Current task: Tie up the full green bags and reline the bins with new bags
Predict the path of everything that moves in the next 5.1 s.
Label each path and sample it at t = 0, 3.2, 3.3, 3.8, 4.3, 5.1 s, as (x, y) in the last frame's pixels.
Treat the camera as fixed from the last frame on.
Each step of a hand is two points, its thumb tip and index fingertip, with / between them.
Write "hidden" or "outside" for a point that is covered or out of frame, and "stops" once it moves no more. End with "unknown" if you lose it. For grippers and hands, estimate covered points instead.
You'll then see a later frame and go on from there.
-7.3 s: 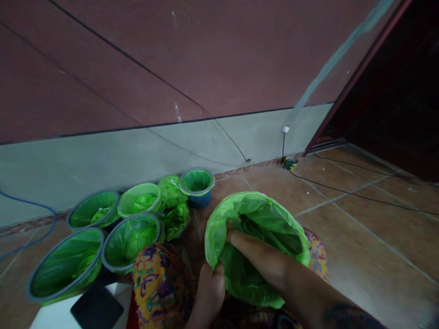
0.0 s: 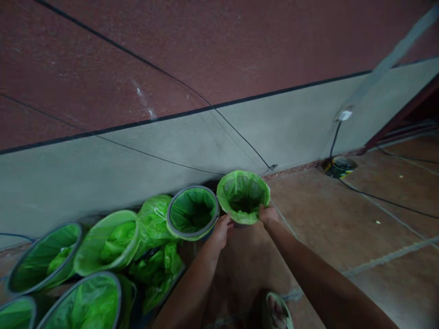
blue round bin: (89, 309) (217, 299) (217, 299) (209, 304) (199, 311) (204, 296)
grey bin rim ring: (81, 305) (206, 289) (206, 290) (200, 293) (193, 297) (239, 195)
full green drawstring bag: (86, 308) (215, 290) (215, 291) (208, 296) (199, 302) (204, 289)
small rectangular bin with green bag: (158, 274) hidden hidden hidden (112, 315) (112, 315)
right hand: (261, 205)/(262, 212) (241, 307)/(250, 320) (241, 308)/(249, 319) unknown

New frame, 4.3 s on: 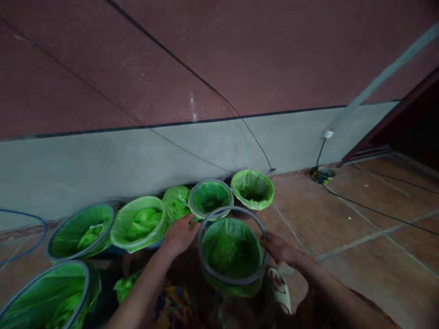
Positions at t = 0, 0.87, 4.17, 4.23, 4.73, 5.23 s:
blue round bin: (232, 260) (233, 252) (235, 263) stops
grey bin rim ring: (233, 245) (253, 185) stops
full green drawstring bag: (231, 255) (232, 248) (233, 246) stops
left hand: (198, 223)/(198, 219) (218, 231)/(215, 226) unknown
right hand: (258, 242)/(260, 246) (263, 197)/(265, 205) (260, 232)/(258, 228) (260, 230)/(258, 226) (263, 226)/(262, 224) (245, 222)/(246, 225)

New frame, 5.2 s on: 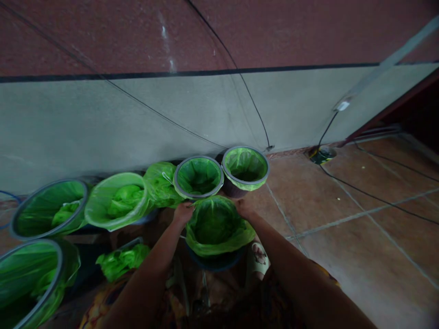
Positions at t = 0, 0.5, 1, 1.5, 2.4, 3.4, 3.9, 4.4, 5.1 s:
full green drawstring bag: (217, 226) (219, 228) (217, 228) (217, 227) (217, 226) (217, 222) (217, 220) (219, 221) (224, 239)
left hand: (196, 206)/(197, 210) (207, 206)/(209, 208) (193, 210)/(196, 206) (188, 208)/(190, 207) (183, 210)/(191, 205) unknown
right hand: (232, 203)/(234, 206) (232, 206)/(234, 210) (238, 203)/(239, 208) (231, 197)/(230, 207) (232, 202)/(233, 207) (245, 206)/(245, 203) (249, 214)/(250, 217) (257, 207)/(252, 206) (230, 204)/(224, 192)

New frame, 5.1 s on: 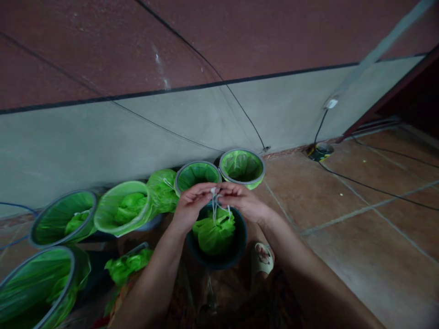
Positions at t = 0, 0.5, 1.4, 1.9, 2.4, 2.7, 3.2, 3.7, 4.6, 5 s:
left hand: (212, 196)/(214, 186) (225, 208)/(228, 213) (228, 222)/(228, 228) (219, 208)/(218, 216) (219, 211)/(227, 210) (217, 206)/(225, 204) (215, 203)/(223, 200) (208, 201)/(208, 207) (222, 206)/(220, 206) (219, 202)/(221, 205)
right hand: (219, 200)/(215, 189) (227, 183)/(226, 185) (235, 177)/(231, 169) (221, 217)/(223, 221) (228, 212)/(221, 209) (217, 207)/(215, 209) (221, 200)/(219, 202) unknown

